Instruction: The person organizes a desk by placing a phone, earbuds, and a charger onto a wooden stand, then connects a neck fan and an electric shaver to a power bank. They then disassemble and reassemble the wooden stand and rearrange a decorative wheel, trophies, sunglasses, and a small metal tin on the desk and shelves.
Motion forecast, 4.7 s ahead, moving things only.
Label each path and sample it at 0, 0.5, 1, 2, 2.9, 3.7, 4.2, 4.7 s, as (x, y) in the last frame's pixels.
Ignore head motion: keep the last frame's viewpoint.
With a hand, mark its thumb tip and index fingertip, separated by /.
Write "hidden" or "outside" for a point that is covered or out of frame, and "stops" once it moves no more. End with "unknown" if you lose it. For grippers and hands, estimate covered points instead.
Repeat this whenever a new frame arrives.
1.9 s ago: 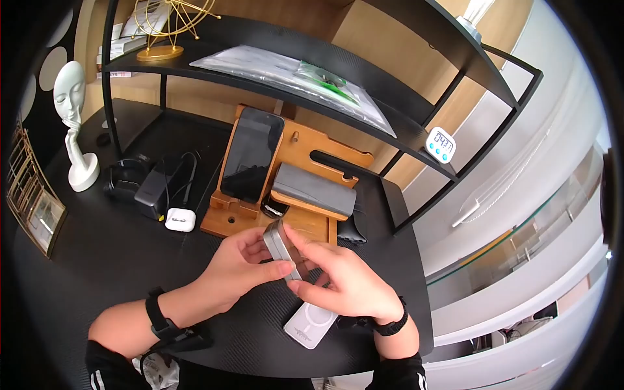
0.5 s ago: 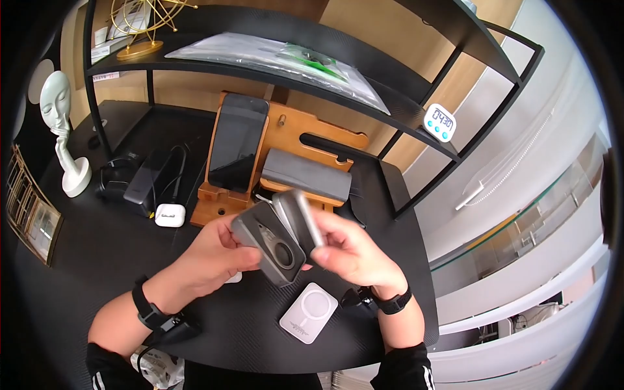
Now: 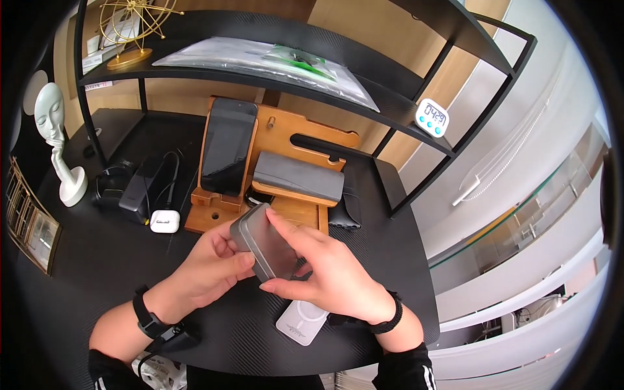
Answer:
small silver metal case: (263, 244) (263, 249) (379, 171) (380, 211) stops
white magnetic charger pack: (302, 321) (302, 321) (302, 321) (302, 321) (302, 321) (280, 311) (286, 236) (290, 217)
left hand: (250, 255)/(263, 224) (254, 247)/(264, 225) (268, 282)/(270, 250) (213, 244)/(199, 227) (215, 264)/(210, 242) (229, 299)/(240, 274) (218, 296)/(240, 273) (218, 294)/(240, 271)
right hand: (272, 290)/(271, 211) (272, 251)/(272, 228) (397, 165)/(387, 159) (370, 214)/(383, 201) (378, 227)/(386, 209) (302, 323)/(278, 295) (301, 258)/(278, 232) (297, 240)/(286, 218)

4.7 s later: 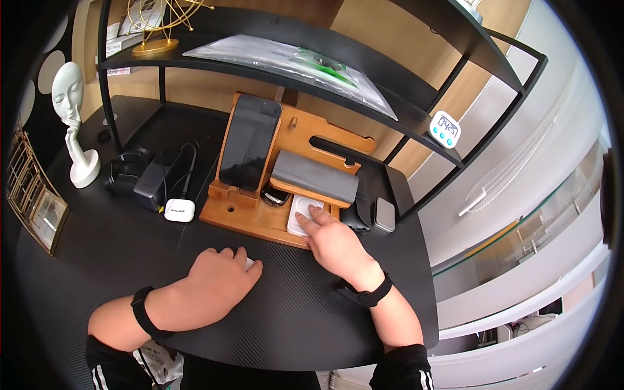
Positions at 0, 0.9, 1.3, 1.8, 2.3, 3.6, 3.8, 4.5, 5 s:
plain white earbud case: (249, 263) (249, 263) (243, 283) (264, 235) (265, 228) (286, 226) (281, 222) (277, 216) (277, 216)
left hand: (230, 285)/(254, 263) (233, 282)/(254, 263) (233, 287)/(247, 266) (271, 257)/(278, 209) (269, 247)/(275, 216) (261, 261)/(262, 212) (260, 267)/(258, 233) (261, 276)/(258, 251) (242, 255)/(236, 237)
right hand: (310, 238)/(301, 216) (258, 239)/(266, 198) (267, 248)/(268, 203) (265, 238)/(256, 212) (268, 239)/(270, 204) (290, 226)/(289, 207) (288, 224)/(283, 206) (285, 230)/(282, 208) (293, 230)/(301, 224)

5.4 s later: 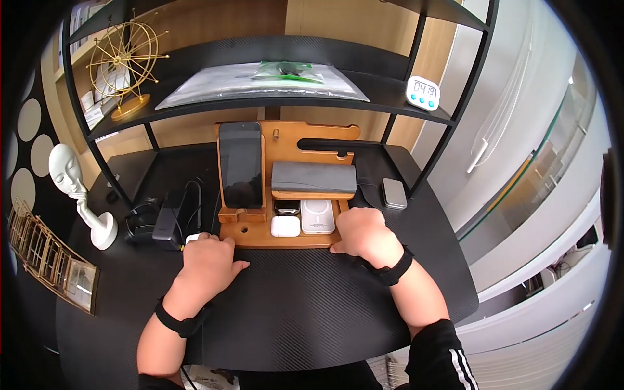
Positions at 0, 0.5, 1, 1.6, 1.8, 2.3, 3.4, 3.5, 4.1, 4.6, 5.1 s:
white earbud case with black lettering: (193, 239) (193, 239) (193, 239) (193, 239) (193, 239) (197, 246) (207, 255) (206, 253) (204, 257) (204, 252) (210, 235)
left hand: (241, 267)/(224, 254) (245, 266)/(232, 252) (247, 269)/(232, 253) (226, 352)/(214, 317) (213, 360)/(203, 322) (163, 287)/(177, 264) (169, 277)/(162, 256) (168, 274)/(161, 253) (129, 252)/(122, 236) (149, 272)/(139, 234) (150, 267)/(138, 234)
right hand: (337, 251)/(348, 234) (336, 241)/(344, 233) (330, 245)/(347, 235) (279, 310)/(266, 280) (214, 291)/(205, 275) (202, 273)/(192, 232) (205, 267)/(198, 245) (203, 265)/(199, 244) (200, 261)/(200, 249) (198, 260)/(199, 245) (204, 233)/(204, 224)

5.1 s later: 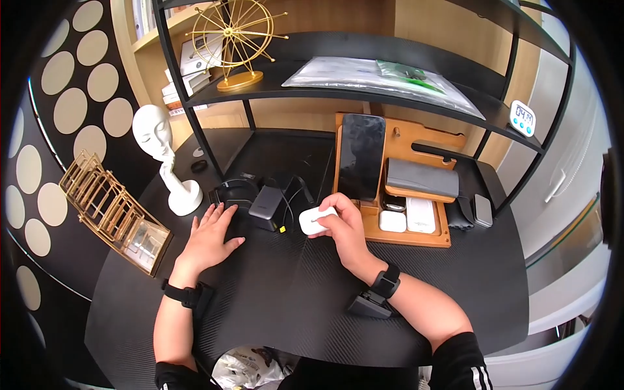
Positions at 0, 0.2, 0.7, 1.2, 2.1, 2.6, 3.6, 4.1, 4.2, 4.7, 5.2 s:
white earbud case with black lettering: (317, 220) (308, 232) (302, 252) (311, 230) (326, 214) (316, 219) (293, 235) (291, 247) (291, 248) (298, 254) (291, 253)
dark gray power bank: (266, 207) (266, 207) (276, 202) (227, 205) (229, 250) (234, 255) (212, 253) stops
black cable with yellow tag: (282, 229) (282, 229) (282, 229) (251, 250) (332, 337) (333, 349) stops
short flat black cable: (303, 185) (313, 189) (322, 193) (310, 166) (312, 180) (297, 186) (273, 205) (271, 215) stops
left hand: (240, 242)/(232, 207) (240, 237)/(232, 205) (282, 220)/(276, 187) (221, 216)/(209, 183) (216, 257)/(219, 219) (223, 269)/(224, 232) (271, 244)/(270, 218) (269, 237)/(272, 231) (270, 237)/(271, 235) (257, 228)/(259, 230) (256, 225)/(263, 226)
right hand: (318, 218)/(319, 209) (316, 225)/(316, 223) (302, 243)/(303, 247) (318, 230)/(315, 221) (329, 219)/(340, 183) (314, 224)/(329, 186) unknown

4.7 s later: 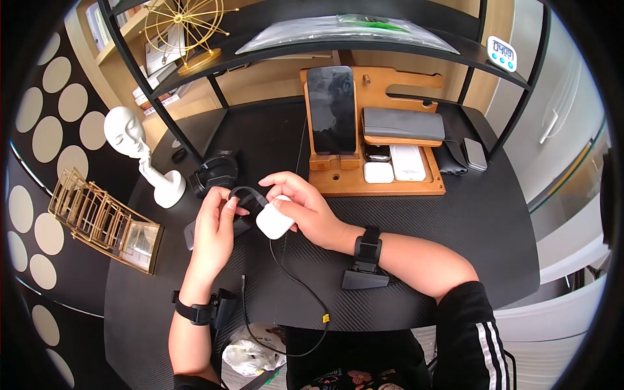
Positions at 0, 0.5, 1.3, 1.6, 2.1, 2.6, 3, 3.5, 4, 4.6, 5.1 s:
white earbud case with black lettering: (275, 218) (268, 218) (275, 221) (294, 209) (296, 221) (363, 222) stops
dark gray power bank: (210, 232) (210, 232) (210, 232) (227, 222) (227, 221) (230, 219) (231, 219) (225, 223) stops
black cable with yellow tag: (326, 318) (326, 318) (326, 318) (326, 318) (326, 318) (326, 318) (326, 318) (326, 318) (249, 315) (250, 298) (250, 299)
short flat black cable: (240, 189) (242, 187) (249, 191) (271, 162) (269, 166) (297, 199) stops
black neck fan: (215, 173) (215, 173) (215, 173) (215, 173) (215, 173) (215, 173) (215, 173) (215, 173) (214, 176) (223, 173) (204, 160)
left hand: (234, 200)/(236, 203) (231, 197)/(239, 197) (235, 201)/(240, 190) (231, 222)/(222, 196) (229, 236)/(223, 198) (229, 239)/(224, 198) (228, 237)/(223, 196) (212, 225)/(204, 202) (193, 190)/(186, 175) (221, 197)/(209, 187) (188, 157)/(195, 166)
right hand: (274, 205)/(262, 180) (271, 221)/(258, 183) (266, 244)/(253, 200) (276, 208)/(278, 188) (282, 234)/(305, 203) (284, 216)/(317, 199) (290, 346)/(278, 313) (301, 347)/(281, 316) (296, 319)/(291, 310) (282, 296)/(278, 296) (285, 301)/(279, 296)

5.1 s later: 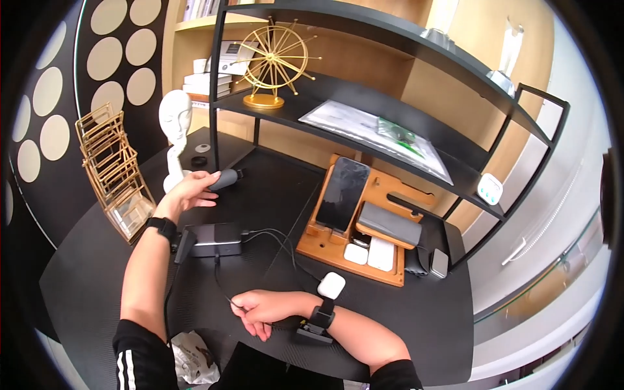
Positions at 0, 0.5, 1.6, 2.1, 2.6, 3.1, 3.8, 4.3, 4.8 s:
black cable with yellow tag: (234, 305) (278, 320) (299, 317) (301, 310) (294, 311) (295, 313) (298, 314) (297, 318) (272, 314)
black neck fan: (222, 179) (215, 171) (255, 217) (251, 226) (247, 234) (256, 230) (248, 234) (248, 237) (208, 263)
left hand: (218, 172)/(216, 181) (181, 140)/(191, 151) (241, 243)/(207, 181) (208, 211)/(226, 204) (197, 204)/(224, 209) (230, 244)/(233, 207) (220, 227)/(223, 220) (225, 222)/(230, 221) (204, 207)/(215, 217)
right hand: (250, 321)/(247, 315) (250, 317)/(244, 305) (249, 266)/(263, 245) (262, 263)/(272, 244) (277, 258)/(262, 248) (265, 259)/(273, 244) (273, 258)/(273, 256) (273, 256)/(265, 254) (240, 292)/(240, 278)

